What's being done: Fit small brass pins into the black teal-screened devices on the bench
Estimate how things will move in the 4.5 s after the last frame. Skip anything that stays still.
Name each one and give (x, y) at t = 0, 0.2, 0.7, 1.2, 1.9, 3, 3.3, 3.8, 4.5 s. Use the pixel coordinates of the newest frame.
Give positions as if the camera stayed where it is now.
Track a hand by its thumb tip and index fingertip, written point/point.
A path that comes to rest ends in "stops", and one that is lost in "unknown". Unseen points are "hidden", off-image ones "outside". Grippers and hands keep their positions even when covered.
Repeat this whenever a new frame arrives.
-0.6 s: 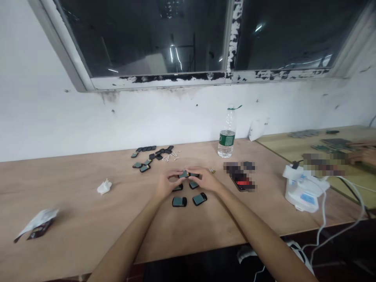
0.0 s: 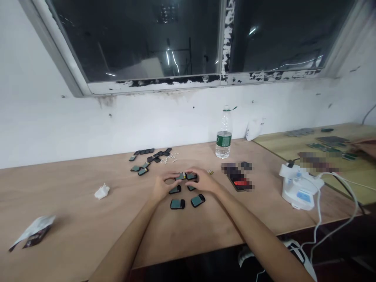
black teal-screened device: (182, 176) (183, 178) (183, 175) (176, 177) hidden hidden hidden (172, 178) (172, 178)
small brass pin: hidden hidden hidden (207, 172) (197, 171) (193, 175) stops
left hand: (180, 180)/(180, 176) (182, 181)/(181, 177) (181, 178)/(180, 175) (175, 178)/(174, 177) (192, 178)/(192, 177) (190, 177)/(191, 176) (192, 176)/(191, 176) (194, 177)/(193, 178) (195, 190)/(195, 188)
right hand: (187, 181)/(184, 173) (187, 181)/(184, 175) (190, 176)/(187, 171) (208, 176)/(201, 171) (198, 172)/(194, 167) (193, 177)/(188, 175) (207, 169)/(200, 164) (206, 173)/(200, 169) (197, 182)/(195, 181)

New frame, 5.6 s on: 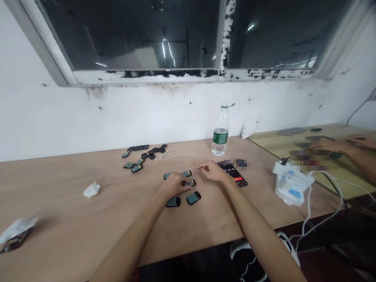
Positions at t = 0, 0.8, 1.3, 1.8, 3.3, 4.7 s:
black teal-screened device: hidden (170, 187) (177, 183) (177, 181) (171, 186) hidden
black teal-screened device: (173, 202) (173, 202) (173, 202) (173, 202) (173, 202) (177, 194)
left hand: (192, 188)/(191, 185) (169, 191)/(169, 188) (174, 187)/(177, 183) (176, 185)/(177, 181) (170, 190)/(170, 186) (179, 203)/(179, 197)
right hand: (201, 171)/(194, 171) (203, 173)/(200, 171) (186, 181)/(183, 176) (183, 180)/(179, 179) (208, 173)/(200, 170) (196, 174)/(193, 170)

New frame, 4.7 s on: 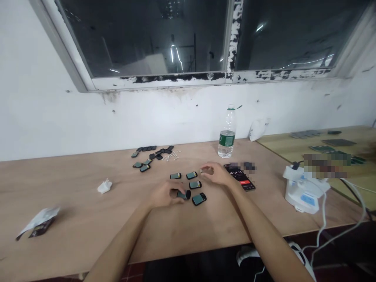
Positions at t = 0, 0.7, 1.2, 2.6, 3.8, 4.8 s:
black teal-screened device: (183, 194) (182, 184) (180, 184) (183, 181) stops
left hand: (186, 202)/(186, 197) (182, 188)/(183, 185) (182, 187)/(183, 184) (183, 186)/(184, 182) (184, 189)/(185, 182) (183, 188)/(185, 178)
right hand: (202, 175)/(200, 171) (186, 186)/(186, 179) (184, 187)/(183, 179) (185, 185)/(183, 175) (186, 188)/(187, 181) (186, 186)/(183, 177)

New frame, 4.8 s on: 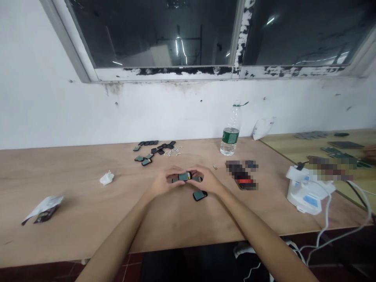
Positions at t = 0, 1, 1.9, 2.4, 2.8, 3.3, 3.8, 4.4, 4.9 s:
black teal-screened device: (185, 176) (184, 179) (183, 180) (185, 185) (180, 197) (173, 196) stops
black teal-screened device: (200, 194) (200, 194) (200, 194) (200, 194) (200, 194) (200, 194) (200, 194) (193, 181) (189, 179)
left hand: (185, 183)/(187, 173) (183, 181)/(185, 175) (182, 181)/(184, 176) (186, 185)/(187, 182) (181, 197)/(184, 192) (176, 190)/(175, 188) (203, 204)/(200, 193) (189, 185)/(190, 185) (186, 183)/(188, 183)
right hand: (188, 181)/(185, 172) (187, 183)/(185, 177) (189, 183)/(185, 178) (190, 186)/(186, 182) (189, 186)/(186, 185) (212, 168)/(209, 165) (212, 168)/(209, 168) (196, 173)/(197, 171) (189, 173)/(191, 174)

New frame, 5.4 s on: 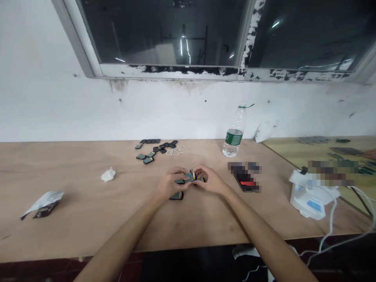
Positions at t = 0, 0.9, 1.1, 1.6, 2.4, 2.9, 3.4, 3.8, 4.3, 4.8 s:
black teal-screened device: (180, 170) (180, 170) (180, 170) (180, 170) (179, 170) (186, 168) stops
black teal-screened device: (190, 176) (199, 194) stops
small brass pin: (183, 170) (183, 170) (183, 170) (183, 170) (182, 170) (190, 168) stops
left hand: (189, 180)/(189, 179) (201, 200)/(200, 197) (200, 195)/(197, 191) (171, 161)/(172, 161) (180, 173)/(177, 170) (186, 172)/(185, 171) (187, 173)/(187, 171) (187, 172)/(188, 169) (187, 173)/(188, 171) (187, 173)/(186, 172)
right hand: (192, 182)/(192, 175) (203, 164)/(202, 170) (205, 164)/(203, 170) (205, 164)/(208, 168) (204, 165)/(206, 170) (193, 171)/(193, 167) (191, 172)/(192, 169) (192, 171)/(192, 167) (192, 172)/(192, 167) (193, 169)/(194, 169)

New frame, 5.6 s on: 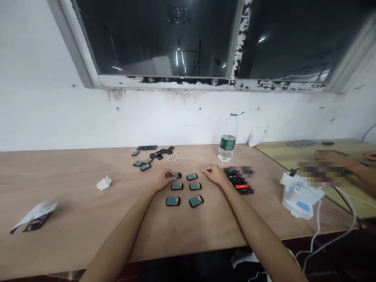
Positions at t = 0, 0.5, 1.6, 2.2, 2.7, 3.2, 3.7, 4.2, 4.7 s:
small brass pin: (196, 175) hidden (191, 174) (192, 174) (193, 174) (198, 168) (208, 172) (207, 172) hidden
left hand: (177, 178)/(175, 177) (177, 178)/(174, 179) (186, 179)/(186, 177) (187, 179)/(187, 176) (187, 179)/(186, 177) (190, 181)/(188, 178) (190, 179)/(189, 177) (183, 183)/(181, 184) (178, 187)/(175, 184)
right hand: (202, 169)/(204, 174) (197, 179)/(191, 173) (190, 179)/(190, 173) (192, 179)/(192, 173) (192, 179)/(193, 174) (198, 169)/(198, 169) (210, 169)/(208, 170) (210, 167)/(208, 172) (207, 164)/(207, 168)

